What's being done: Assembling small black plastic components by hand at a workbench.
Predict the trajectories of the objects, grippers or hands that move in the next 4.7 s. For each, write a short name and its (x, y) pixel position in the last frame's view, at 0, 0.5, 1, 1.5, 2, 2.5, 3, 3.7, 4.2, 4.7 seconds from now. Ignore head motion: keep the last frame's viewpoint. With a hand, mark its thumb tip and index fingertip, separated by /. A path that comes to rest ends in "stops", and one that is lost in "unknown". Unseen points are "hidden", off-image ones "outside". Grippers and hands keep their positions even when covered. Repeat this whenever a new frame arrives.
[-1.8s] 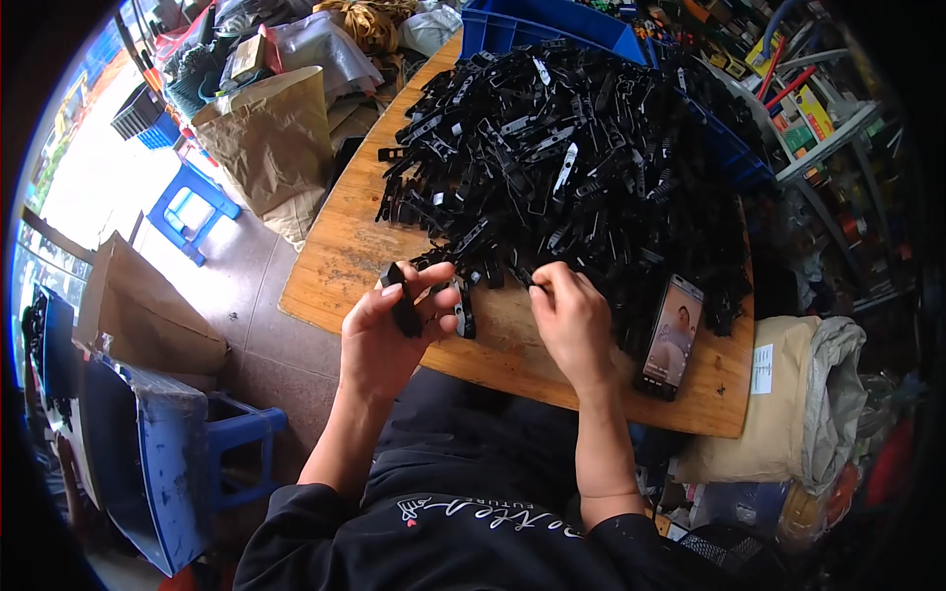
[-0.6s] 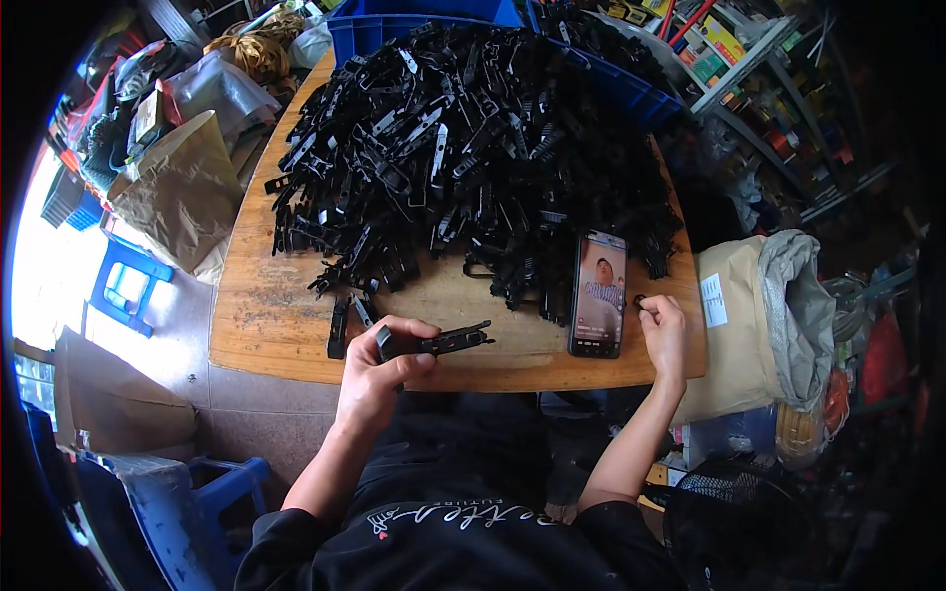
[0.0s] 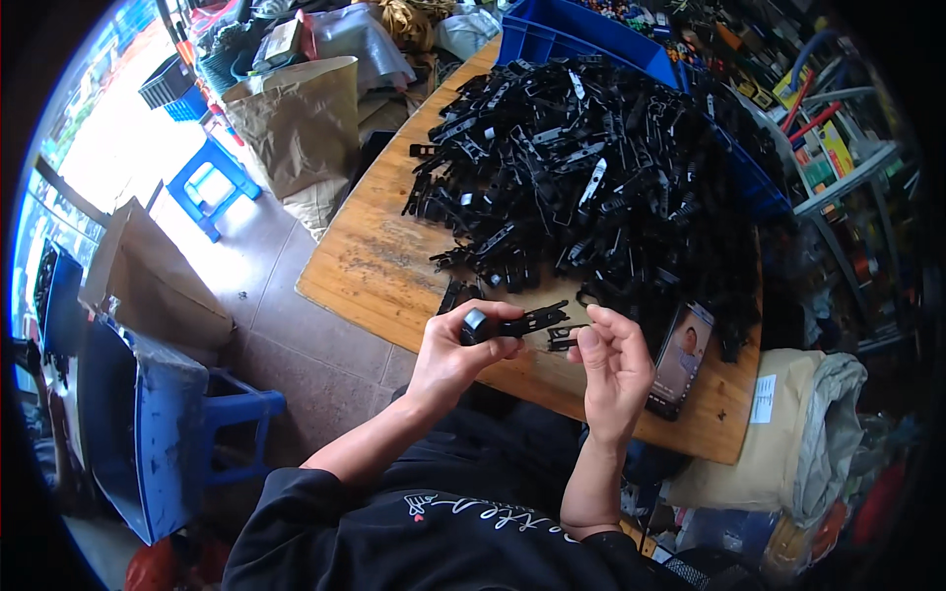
black plastic clip assembly: (506, 324) (506, 337) (489, 353) (498, 321) (505, 326) (513, 357) (444, 347) (478, 358) (490, 311) (490, 323)
black plastic frame cover: (590, 297) (590, 297) (590, 297) (578, 308) (578, 326) (549, 364) hidden hidden hidden hidden
left hand: (513, 347)/(516, 313) (513, 357)/(516, 325) (498, 370)/(498, 340) (502, 348)/(507, 304) (506, 351)/(516, 310) (520, 373)/(529, 341) (433, 330)/(449, 323) (514, 359)/(511, 323) (498, 329)/(501, 307) (495, 340)/(501, 317)
right hand: (588, 335)/(588, 325) (565, 336)/(577, 328) (576, 333)/(590, 318) (584, 327)/(585, 323) (591, 340)/(598, 310) (539, 383)/(563, 346) (502, 344)/(507, 318) (528, 336)/(536, 329) (740, 360)/(748, 354) (761, 322)/(762, 317)

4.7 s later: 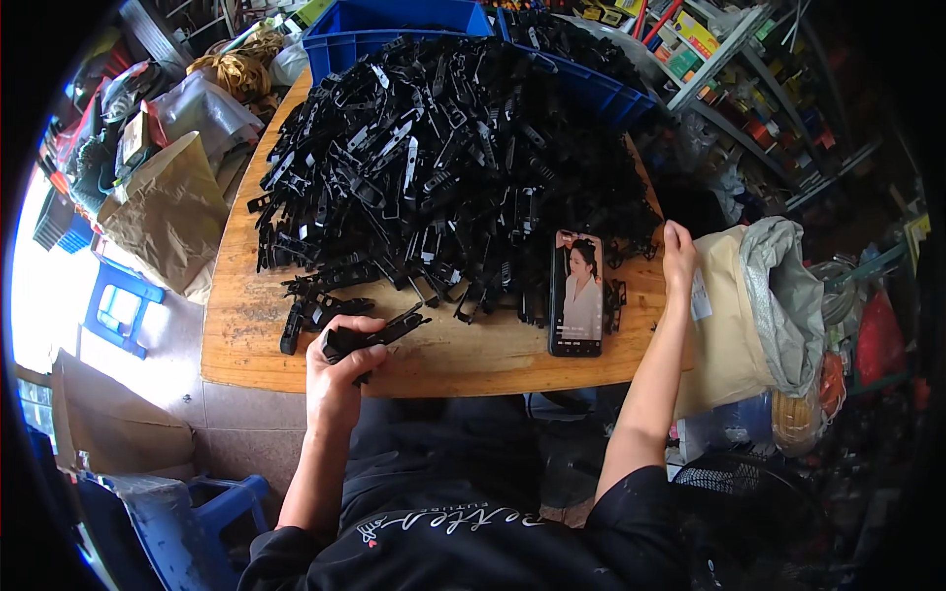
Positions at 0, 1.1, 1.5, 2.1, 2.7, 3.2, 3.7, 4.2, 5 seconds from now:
black plastic clip assembly: (370, 337) (372, 346) (375, 347) (382, 353) (380, 360) (384, 356) (370, 358) (376, 349) (372, 378)
small black plastic insert: hidden (664, 288) (454, 351) (417, 344) (412, 350) (418, 347) hidden hidden hidden
black plastic frame cover: hidden hidden (423, 290) (423, 290) (423, 290) (423, 290) (423, 290) (432, 378) (408, 382)
left hand: (380, 352)/(378, 328) (377, 362)/(375, 333) (389, 366)/(381, 336) (399, 363)/(388, 339) (392, 360)/(380, 340) (392, 367)/(387, 339) (375, 362)/(372, 342) (383, 371)/(375, 332) (384, 384)/(368, 350)
right hand: (669, 227)/(669, 221) (654, 300)/(658, 296) (475, 351)/(469, 344) (431, 345)/(435, 329) (421, 355)/(427, 332) (429, 351)/(435, 327) (437, 338)/(451, 307) (453, 379)/(456, 383) (409, 382)/(405, 363)

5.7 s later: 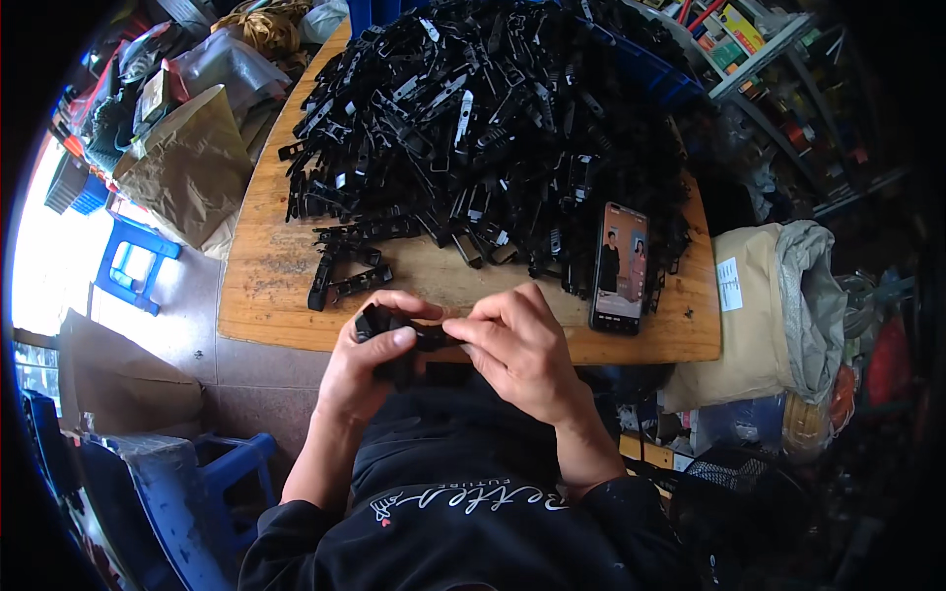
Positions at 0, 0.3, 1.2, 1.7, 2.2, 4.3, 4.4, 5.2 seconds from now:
black plastic clip assembly: (396, 334) (458, 342) (432, 303) (407, 309) (366, 306) outside hidden hidden
small black plastic insert: hidden hidden (559, 316) (466, 302) hidden hidden hidden hidden
left hand: (410, 333)/(414, 306) (484, 357)/(472, 331) (443, 309)/(418, 292) (430, 316)/(399, 301) (376, 314)/(351, 299) outside outside (397, 290)/(383, 225)
right hand: (475, 340)/(457, 323) (522, 356)/(516, 335) (576, 314)/(575, 314) (483, 285)/(490, 283) (470, 261)/(485, 251) (464, 354)/(466, 296) (463, 353)/(465, 307) (669, 324)/(666, 314)

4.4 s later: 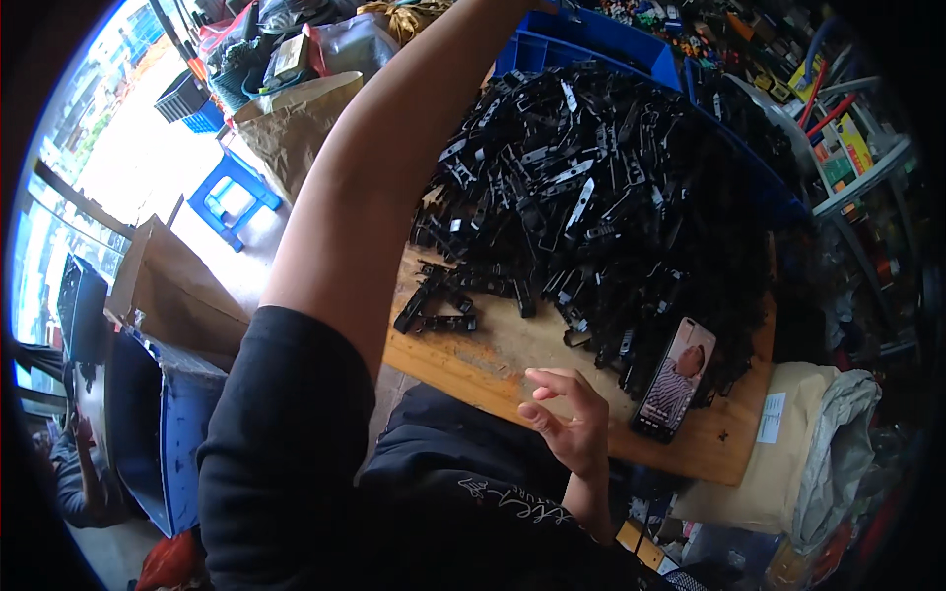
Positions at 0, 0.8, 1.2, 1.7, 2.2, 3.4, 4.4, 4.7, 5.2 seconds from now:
black plastic clip assembly: hidden (497, 311) (521, 351) (514, 363) (513, 370) (534, 350) (508, 362) (503, 333) (532, 356)
black plastic frame cover: hidden hidden hidden hidden hidden hidden (575, 337) (561, 354) (536, 384)
left hand: outside (481, 339)/(489, 282) (509, 378)/(533, 325) (504, 363)/(526, 336) (504, 364)/(519, 329) (516, 357)/(522, 335) (497, 366)/(502, 344) (486, 341)/(493, 317) (516, 367)/(525, 339)
right hand: (516, 412)/(533, 374) (699, 445)/(701, 435) (669, 440)/(670, 427) (703, 435)/(706, 422) (705, 416)/(710, 412) (603, 414)/(605, 401) (564, 363)/(584, 340) (571, 335)/(586, 317) (536, 402)/(554, 377)

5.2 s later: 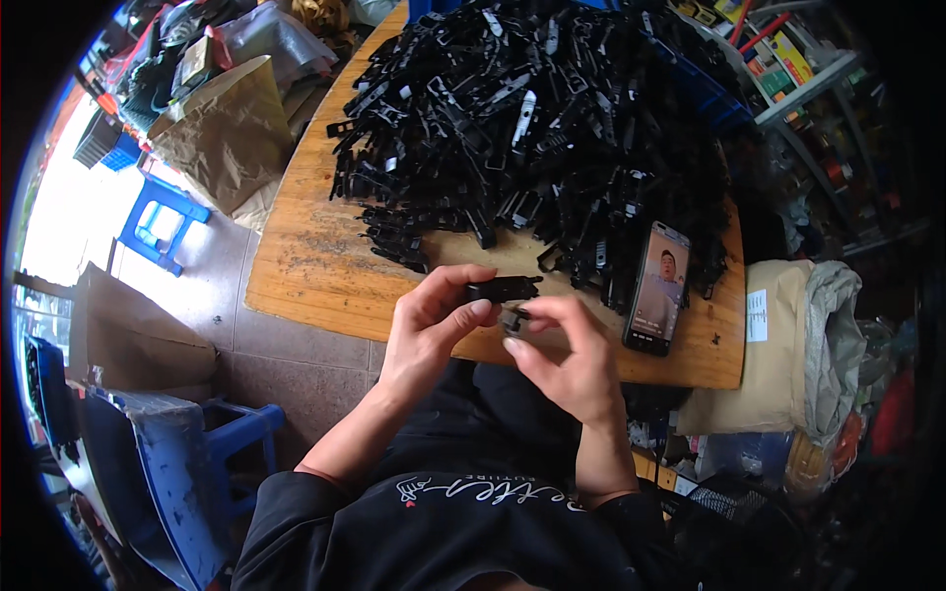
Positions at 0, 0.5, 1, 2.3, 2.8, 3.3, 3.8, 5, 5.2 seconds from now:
black plastic clip assembly: (503, 290) (527, 319) (448, 297) (492, 294) (493, 291) (493, 306) (423, 294) (468, 311) (466, 314)
black plastic frame cover: (514, 319) (541, 325) hidden hidden hidden hidden hidden hidden hidden
left hand: (488, 305)/(489, 273) (506, 325)/(515, 295) (413, 291)/(425, 271) (491, 306)/(499, 283) (495, 307)/(497, 270) (495, 325)/(499, 284) (434, 309)/(435, 278) (480, 329)/(490, 288) (479, 331)/(489, 293)
right hand: (519, 340)/(533, 307) (527, 347)/(546, 306) (473, 303)/(483, 273) (710, 299)/(718, 293) (694, 314)/(697, 318) (538, 306)/(549, 296) (545, 230)/(542, 209) (522, 326)/(504, 290) (523, 333)/(505, 297)

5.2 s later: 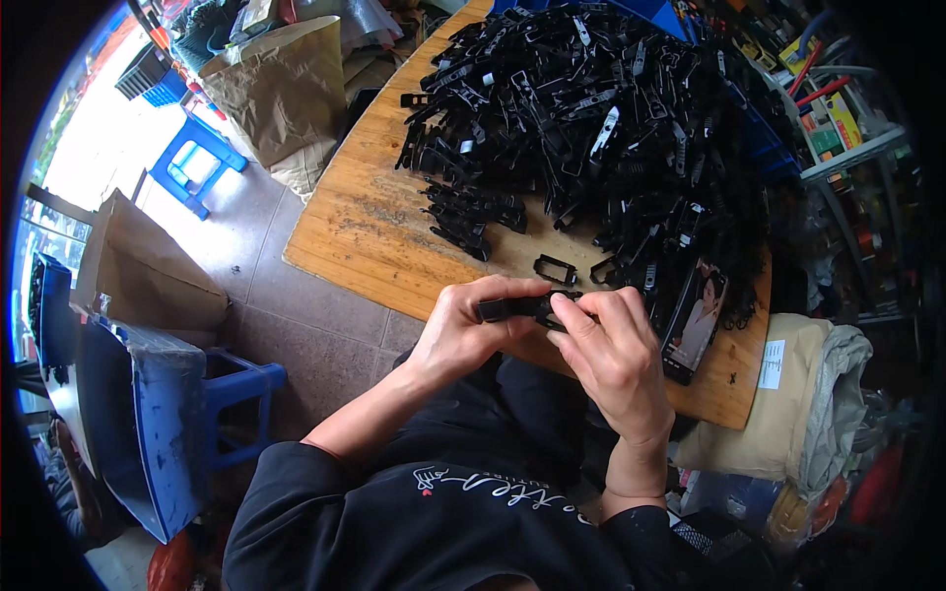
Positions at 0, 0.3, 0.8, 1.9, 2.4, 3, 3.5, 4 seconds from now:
black plastic clip assembly: (517, 309) (520, 311) (383, 276) (535, 320) (535, 309) (525, 296) (528, 303) (531, 306)
black slotted plastic clip body: hidden hidden hidden (602, 354) (564, 338) (545, 320) (550, 328) (555, 331)
left hand: (526, 328)/(542, 292) (536, 333)/(540, 289) (368, 267)/(389, 255) (547, 302)/(572, 308) (535, 307)/(548, 295) (522, 295)/(536, 282) (522, 299)/(537, 282) (525, 304)/(542, 287)
right hand: (570, 337)/(564, 299) (556, 343)/(557, 301) (469, 286)/(481, 258) (583, 363)/(606, 334) (698, 387)/(704, 382) (703, 380)/(705, 377) (721, 334)/(729, 326) (720, 352)/(732, 343)

